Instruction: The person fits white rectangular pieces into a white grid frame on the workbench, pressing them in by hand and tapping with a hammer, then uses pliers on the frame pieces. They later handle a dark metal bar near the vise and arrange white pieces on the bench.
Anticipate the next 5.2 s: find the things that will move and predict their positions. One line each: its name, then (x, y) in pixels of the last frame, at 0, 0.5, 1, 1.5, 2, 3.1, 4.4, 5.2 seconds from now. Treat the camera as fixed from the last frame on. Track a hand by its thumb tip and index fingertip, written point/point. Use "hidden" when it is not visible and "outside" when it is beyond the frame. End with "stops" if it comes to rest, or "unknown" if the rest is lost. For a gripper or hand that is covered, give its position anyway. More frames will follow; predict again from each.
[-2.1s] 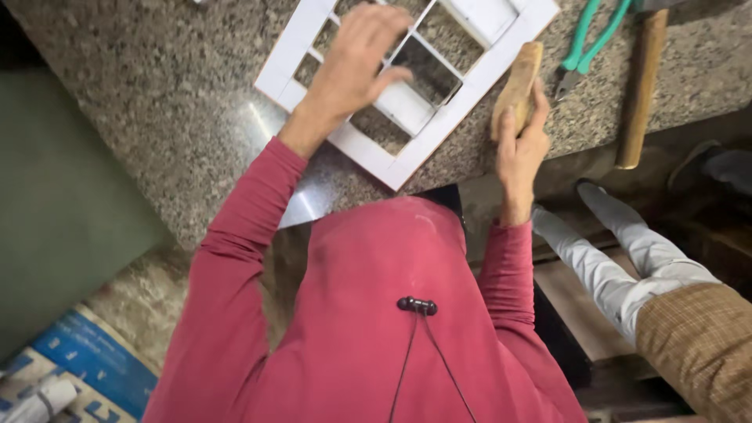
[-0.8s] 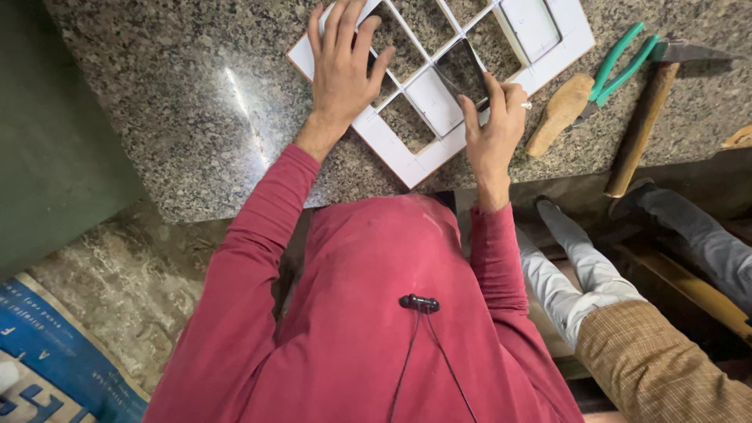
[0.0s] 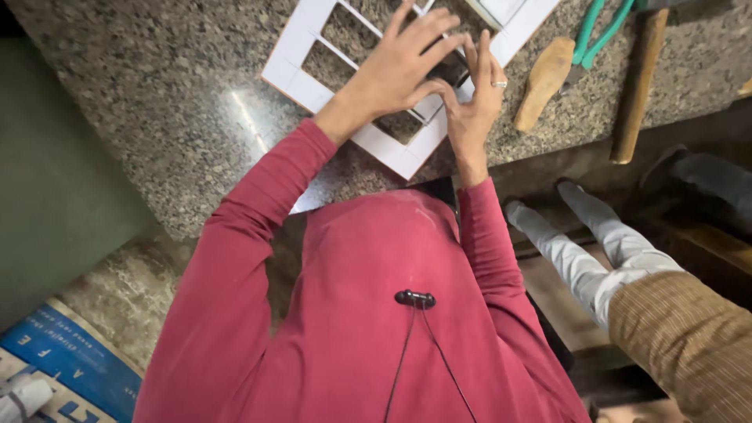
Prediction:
white grid frame: (411, 41) (421, 36) (423, 34) (414, 37) (409, 43) (404, 22) (385, 31) outside
flat wooden paddle: (544, 82) (553, 89) (513, 88) (481, 79) (471, 71) (489, 66) (555, 66) outside
bent dark metal strip: (447, 68) (451, 65) (451, 64) (446, 66) (442, 66) (436, 56) (347, 59) (347, 59)
left hand: (441, 91)/(454, 39) (440, 87)/(458, 47) (435, 87)/(453, 46) (435, 79)/(455, 39) (428, 82)/(448, 43) (419, 72)/(439, 31) (414, 163)/(407, 126) (324, 116)/(337, 86)
right hand: (430, 81)/(486, 32) (543, 105)/(578, 88) (483, 111)/(526, 96) (467, 112)/(507, 91) (467, 111)/(510, 91) (467, 99)/(514, 74) (561, 81)/(574, 63) (461, 101)/(476, 71)

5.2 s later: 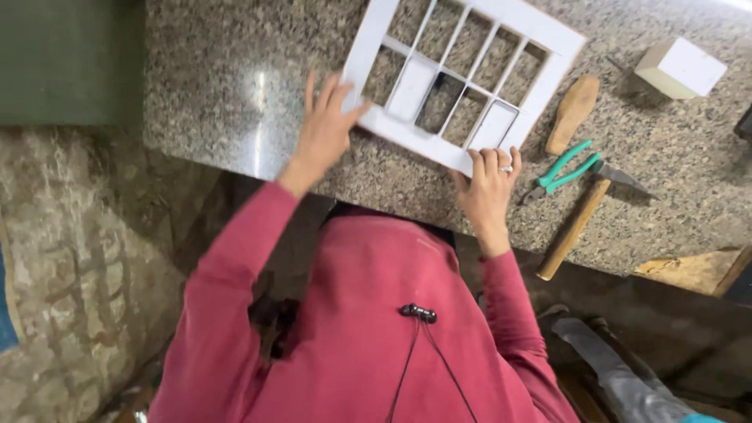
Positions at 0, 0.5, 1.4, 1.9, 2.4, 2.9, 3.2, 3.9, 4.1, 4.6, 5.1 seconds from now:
white grid frame: (456, 80) (399, 77) (421, 83) stops
white rectangular block: hidden hidden (368, 92) (422, 115) (389, 79) (406, 82) (469, 118) (473, 124) stops
bent dark metal strip: (439, 102) (439, 102) (439, 102) (439, 102) (439, 102) (439, 102) (439, 102) (370, 86) (372, 87) (378, 89) (399, 94)
left hand: (346, 122)/(368, 106) (315, 11)/outside (341, 108)/(340, 69) (332, 103)/(325, 81) (345, 97)/(340, 77) (346, 98)/(340, 77) (345, 97)/(341, 78) (350, 97)/(342, 76) (350, 97)/(343, 76) (350, 98)/(343, 77) (349, 99)/(343, 84)
right hand: (451, 167)/(471, 151) (393, 161)/(405, 148) (439, 159)/(467, 126) (424, 133)/(417, 94) (397, 83)/(379, 73) (417, 85)/(400, 70) (471, 132)/(468, 95) (375, 104)/(376, 78) (375, 104)/(376, 82) (373, 100)/(374, 77) (414, 97)/(425, 80)

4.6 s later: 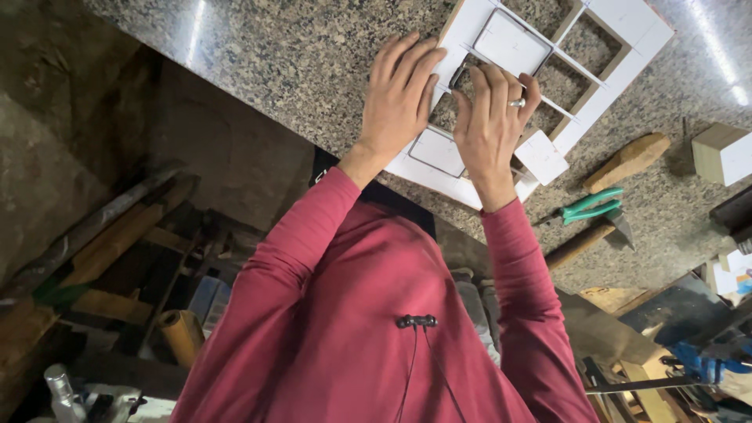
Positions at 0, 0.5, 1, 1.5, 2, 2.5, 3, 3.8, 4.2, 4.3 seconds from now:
white grid frame: (526, 82) (526, 82) (526, 82) (526, 82) (526, 82) (526, 82) (526, 82) (550, 141) (520, 126) (510, 114)
white rectangular block: (541, 157) (541, 157) (544, 162) (549, 161) (549, 161) (549, 161) (544, 157) (603, 201) (588, 213) (569, 205)
bent dark metal strip: (472, 80) (483, 89) (483, 89) (477, 83) (491, 90) (501, 104) (640, 181) stops
left hand: (434, 76)/(440, 48) (433, 78)/(437, 57) (431, 81)/(437, 59) (432, 79)/(438, 56) (432, 82)/(437, 58) (435, 82)/(441, 58) (433, 80)/(440, 59) (473, 147)/(480, 114) (448, 112)/(445, 86) (437, 102)/(433, 77)
right hand: (458, 89)/(478, 66) (504, 104)/(531, 95) (521, 167)/(553, 147) (479, 71)/(490, 65) (466, 95)/(482, 80) (456, 102)/(461, 93) (514, 169)/(551, 126) (563, 206)/(627, 192) (550, 214)/(610, 201) (533, 205)/(589, 185)

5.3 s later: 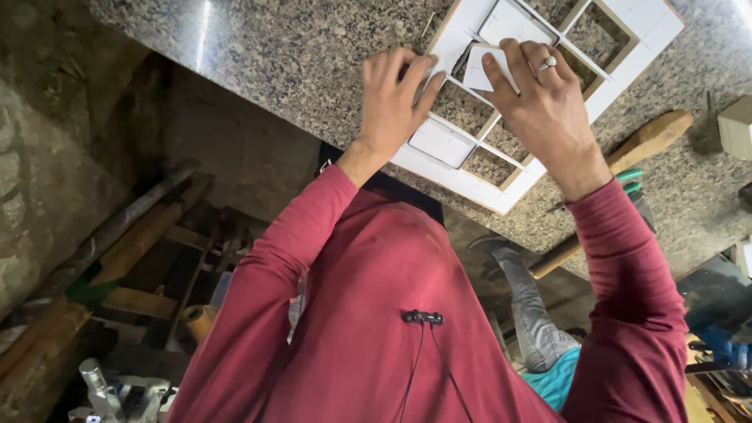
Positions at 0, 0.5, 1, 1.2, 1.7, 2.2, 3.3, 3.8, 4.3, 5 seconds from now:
hammer with wooden handle: (566, 249) (566, 249) (566, 249) (566, 249) (566, 249) (566, 249) (602, 240) (557, 223) (561, 194) (557, 191)
white rectangular block: (498, 71) (491, 75) (484, 72) (483, 73) (484, 68) (487, 73) (502, 84) stops
left hand: (439, 79)/(433, 61) (439, 78)/(435, 63) (446, 75)/(442, 59) (472, 67)/(461, 40) (478, 60)/(465, 33) (474, 57)/(462, 39) (459, 63)/(480, 26) (465, 107)/(509, 79) (461, 110)/(504, 78) (454, 103)/(498, 70)
right hand: (493, 94)/(495, 60) (474, 99)/(490, 60) (471, 99)/(489, 60) (472, 98)/(488, 58) (471, 99)/(486, 58) (467, 102)/(481, 60) (582, 235)/(603, 240) (530, 217)/(538, 194) (504, 173)/(545, 163) (506, 183)/(544, 166)

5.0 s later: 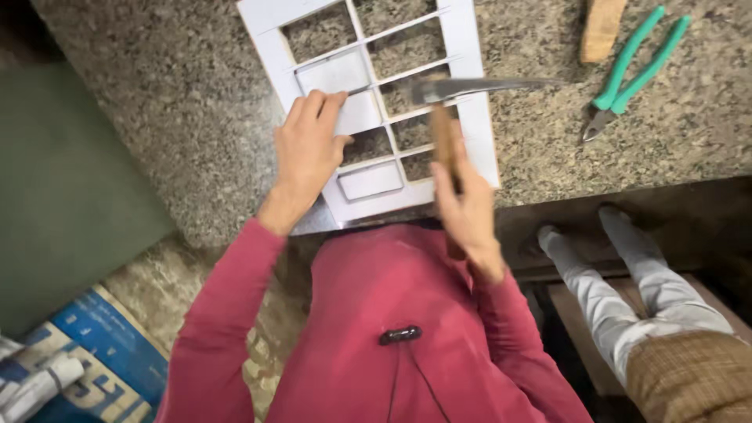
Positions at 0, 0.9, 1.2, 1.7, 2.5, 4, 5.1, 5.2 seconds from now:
flat wooden paddle: (603, 24) (603, 24) (603, 24) (603, 24) (603, 24) (386, 78) (326, 100) (328, 98)
hammer with wooden handle: (444, 153) (570, 213) (343, 113) (328, 120) (716, 253) (468, 76) (421, 93) (383, 98)
left hand: (348, 140)/(344, 96) (331, 115)/(301, 76) (337, 125)/(308, 85) (341, 127)/(311, 88) (593, 62)/outside (416, 97)/(383, 103) (360, 111)/(326, 121) (360, 109)/(327, 118)
right hand: (436, 165)/(459, 122) (575, 214)/(558, 215) (346, 94)/(356, 94) (322, 97)/(332, 101) (722, 214)/(706, 236) (467, 95)/(434, 54) (421, 108)/(388, 63) (397, 106)/(348, 76)

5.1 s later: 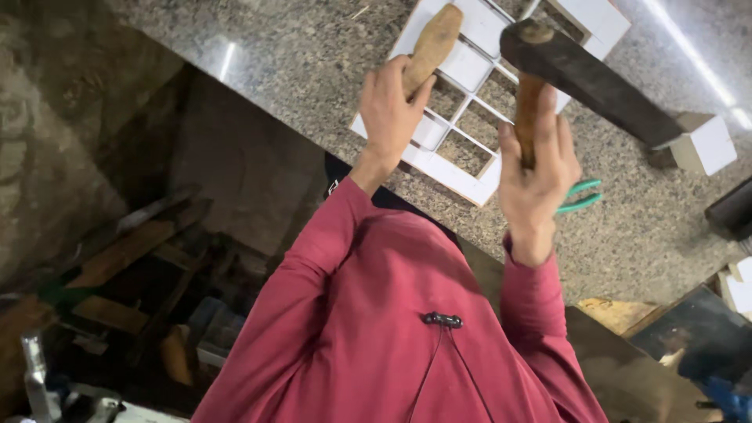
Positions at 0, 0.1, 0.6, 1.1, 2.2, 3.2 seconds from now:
flat wooden paddle: (430, 49) (431, 49) (430, 49) (413, 32) (348, 5) (348, 5)
hammer with wooden handle: (531, 118) (494, 95) (469, 90) (532, 113) (553, 98) (521, 14)
left hand: (431, 81)/(408, 62) (431, 80)/(409, 60) (429, 76)/(407, 58) (411, 61)/(386, 39) (415, 83)/(422, 56) (419, 81)/(404, 54)
right hand: (503, 124)/(544, 84) (478, 107)/(495, 60) (465, 112)/(472, 62) (513, 120)/(553, 84) (534, 63)/(534, 79) outside

